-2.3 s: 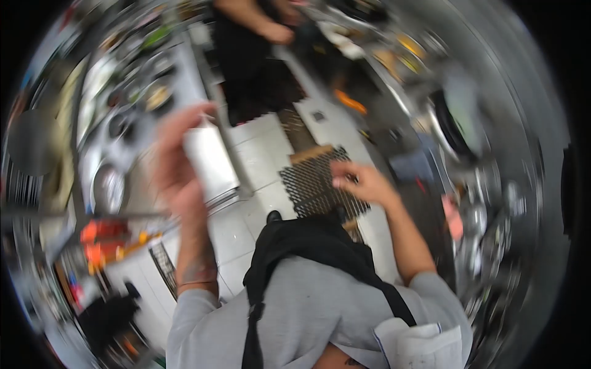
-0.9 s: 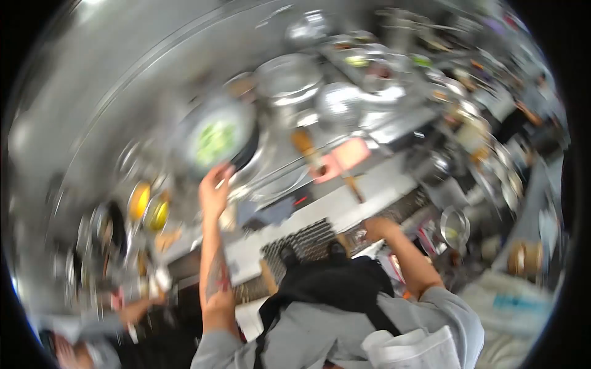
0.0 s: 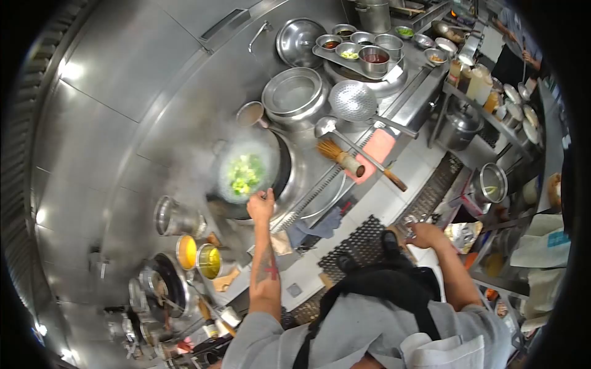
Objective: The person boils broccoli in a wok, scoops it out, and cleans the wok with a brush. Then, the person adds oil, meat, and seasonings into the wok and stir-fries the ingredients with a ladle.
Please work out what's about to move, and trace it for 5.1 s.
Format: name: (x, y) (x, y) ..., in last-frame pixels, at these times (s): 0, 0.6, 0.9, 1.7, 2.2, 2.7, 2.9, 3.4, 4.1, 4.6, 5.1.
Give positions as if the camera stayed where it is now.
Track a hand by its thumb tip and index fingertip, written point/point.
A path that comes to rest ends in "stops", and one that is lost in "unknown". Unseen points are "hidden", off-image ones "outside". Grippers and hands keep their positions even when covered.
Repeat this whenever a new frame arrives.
long steel ladle with wooden handle: (358, 151) (358, 151) (358, 151) hidden hidden (350, 141) (351, 129) (501, 88) (376, 114) (308, 140) (239, 144)
perforated steel skimmer: (355, 101) (355, 101) (355, 101) (355, 101) (355, 101) (355, 101) (355, 101) (355, 101) (311, 82) (194, 190) (222, 201)
left hand: (269, 188)/(264, 197) (279, 200)/(262, 194) (278, 230)/(276, 230) (392, 303)/(393, 303) (361, 309)/(364, 309) (337, 254)/(338, 259) (359, 223)/(359, 228) (397, 123)/(403, 138) (341, 137)/(339, 141) (241, 240)/(239, 238) (286, 253)/(280, 252)
right hand: (404, 243)/(408, 226) (398, 222)/(391, 204) (384, 219)/(371, 210) (334, 261)/(314, 263) (357, 207)/(342, 196) (378, 179)/(384, 180) (384, 183)/(389, 183) (480, 190)/(484, 179) (414, 155)/(415, 147) (339, 157)/(331, 164) (240, 168)/(251, 185)

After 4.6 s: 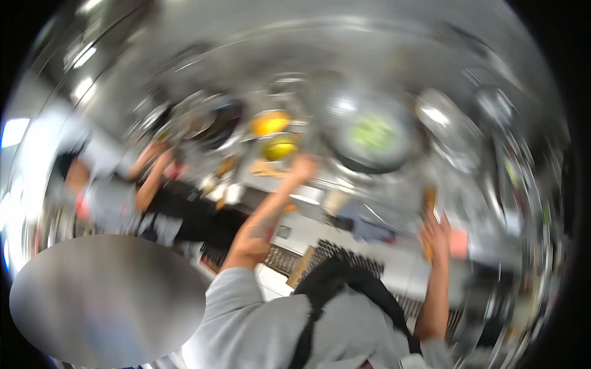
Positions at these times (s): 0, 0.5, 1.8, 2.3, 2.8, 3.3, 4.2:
long steel ladle with wooden handle: (434, 180) (415, 123) (430, 140) (414, 135) (421, 140) (393, 153) (405, 163)
perforated steel skimmer: (328, 100) (343, 131) (351, 131) (333, 137) (330, 114) (350, 126) (337, 126)
broccoli florets: (371, 133) (371, 133) (371, 133) (371, 133) (371, 133) (371, 133) (337, 126)
left hand: (318, 168)/(318, 165) (339, 217)/(335, 210) (354, 232)/(348, 223) (340, 245)/(335, 235) (321, 174)/(317, 177) (339, 146)/(339, 150) (315, 142)/(313, 145)
right hand: (436, 216)/(427, 212) (405, 142)/(397, 159) (424, 197)/(413, 202) (398, 179)/(391, 179) (427, 177)/(427, 172) (390, 175)/(391, 176) (410, 195)/(414, 186)

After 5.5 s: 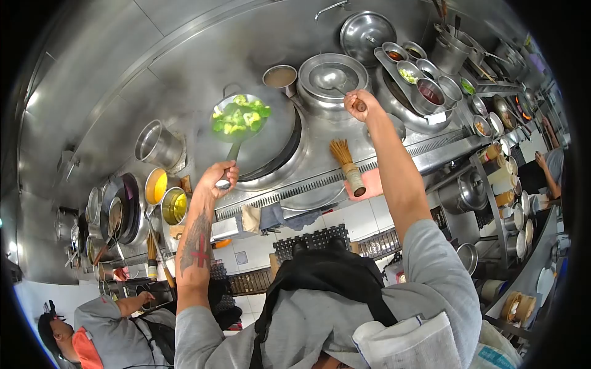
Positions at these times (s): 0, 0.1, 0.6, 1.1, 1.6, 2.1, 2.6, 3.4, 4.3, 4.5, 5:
long steel ladle with wooden handle: (342, 91) (346, 85) (410, 74) (409, 107) (342, 94) (296, 119) (321, 129) (360, 166) (293, 139) (256, 130) (189, 218)
perforated steel skimmer: (239, 120) (252, 108) (352, 86) (386, 121) stops
black wok with loop handles: (254, 134) (254, 134) (254, 134) (254, 134) (254, 134) (254, 134) (254, 134) (237, 135) (240, 145) (242, 135) (246, 132)
small beige cloth: (250, 219) (250, 219) (250, 219) (250, 219) (252, 217) (249, 218) (247, 195) (206, 173) (228, 188) (245, 175) (238, 234)
broccoli florets: (240, 116) (253, 105) (354, 83) (387, 122) stops
left hand: (235, 159)/(236, 165) (248, 148)/(246, 153) (356, 117)/(352, 120) (415, 156)/(418, 163) (250, 205)/(242, 206) (255, 215)/(243, 216) (239, 185)/(254, 182) (213, 167)/(213, 172) (230, 179)/(234, 182) (244, 171)/(251, 173) (238, 231)/(245, 227)
right hand: (348, 93)/(350, 93) (352, 89)/(356, 90) (426, 114)/(429, 112) (415, 139)/(416, 143) (350, 105)/(347, 108) (328, 128)/(313, 134) (344, 198)/(344, 181) (370, 217)/(368, 204) (306, 191)/(306, 188) (282, 184)/(287, 180) (214, 230)/(216, 224)

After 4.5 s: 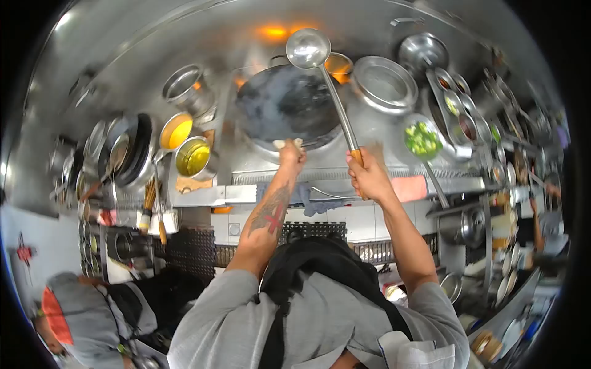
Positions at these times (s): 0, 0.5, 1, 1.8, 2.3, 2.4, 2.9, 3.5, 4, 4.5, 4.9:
long steel ladle with wooden handle: (335, 101) (218, 171) (204, 167) (320, 117) (481, 137) (498, 148) (502, 153) (442, 118) (374, 125) (517, 176) (525, 203)
small beige cloth: (288, 144) (261, 204) (267, 207) (288, 164) (272, 153) (268, 162) (265, 179) (280, 185) (281, 186) (281, 197) (281, 197)
left hand: (288, 139)/(294, 144) (266, 199)/(273, 197) (272, 205)/(278, 202) (280, 150)/(294, 154) (278, 142)/(285, 144) (273, 148)/(281, 152) (277, 167)/(278, 167) (291, 177)/(283, 184) (305, 178)/(289, 181) (471, 193)/(469, 190) (512, 186)/(509, 188)
right hand: (346, 163)/(347, 160) (247, 191)/(250, 186) (244, 196)/(245, 184) (342, 163)/(346, 158) (473, 162)/(472, 158) (488, 166)/(490, 164) (500, 161)/(502, 163) (465, 140)/(452, 136) (395, 164)/(396, 150) (510, 202)/(508, 196) (522, 215)/(523, 214)

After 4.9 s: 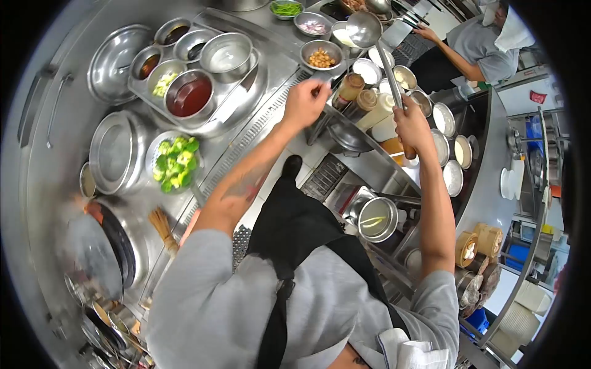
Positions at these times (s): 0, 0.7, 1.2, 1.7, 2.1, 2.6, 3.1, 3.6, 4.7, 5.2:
long steel ladle with wooden handle: (389, 78) (369, 48) (380, 52) (332, 55) (139, 169) (80, 229) (90, 266) (107, 282) (97, 298) (110, 279)
perforated steel skimmer: (174, 162) (174, 162) (174, 162) (174, 162) (174, 162) (174, 162) (174, 162) (174, 162) (177, 161) (79, 256)
broccoli florets: (175, 162) (175, 162) (175, 162) (175, 162) (175, 162) (175, 162) (175, 162) (175, 162) (181, 157) (82, 248)
left hand: (326, 86)/(325, 90) (339, 41)/(343, 44) (338, 36)/(341, 44) (221, 202)/(232, 202) (186, 310)/(194, 304) (175, 358)/(178, 354) (133, 326)/(135, 322) (121, 299)/(123, 300) (201, 210)/(210, 207) (118, 318)/(120, 318)
right hand: (393, 109)/(398, 98) (387, 85)/(388, 68) (404, 76)/(400, 73) (364, 93)/(350, 75) (167, 183)/(164, 159) (87, 231)/(89, 230) (99, 264)/(99, 261) (123, 292)/(118, 279) (146, 319)/(142, 307) (137, 298)/(139, 288)

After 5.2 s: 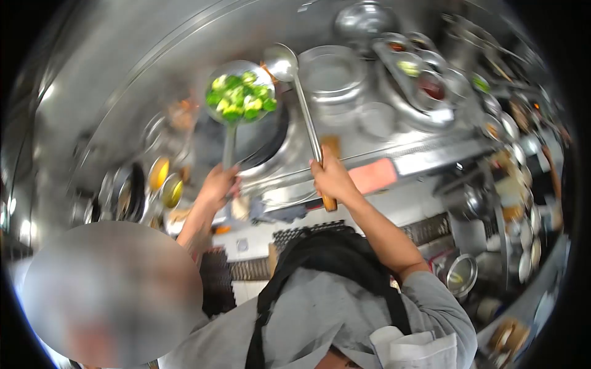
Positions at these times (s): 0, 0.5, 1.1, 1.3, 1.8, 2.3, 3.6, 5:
long steel ladle with wooden handle: (306, 118) (298, 80) (488, 158) (505, 159) (504, 141) (506, 142) (480, 101) (225, 156)
perforated steel skimmer: (239, 94) (243, 78) (378, 112) stops
small beige cloth: (240, 208) (240, 208) (240, 208) (240, 208) (240, 208) (240, 208) (240, 208) (232, 166)
broccoli florets: (240, 96) (234, 126) (234, 126) (234, 126) (234, 126) (234, 126) (234, 126) (243, 138)
left hand: (242, 162)/(240, 165) (260, 156)/(254, 158) (397, 169)/(391, 177) (440, 172)/(427, 182) (486, 131)/(483, 134) (490, 120)/(488, 124) (394, 77)/(391, 75) (227, 156)/(235, 156)
right hand: (314, 157)/(319, 154) (319, 130)/(326, 116) (473, 182)/(474, 180) (494, 180)/(494, 181) (498, 165)/(504, 164) (503, 162)/(501, 162) (485, 142)/(480, 135) (258, 187)/(247, 165)

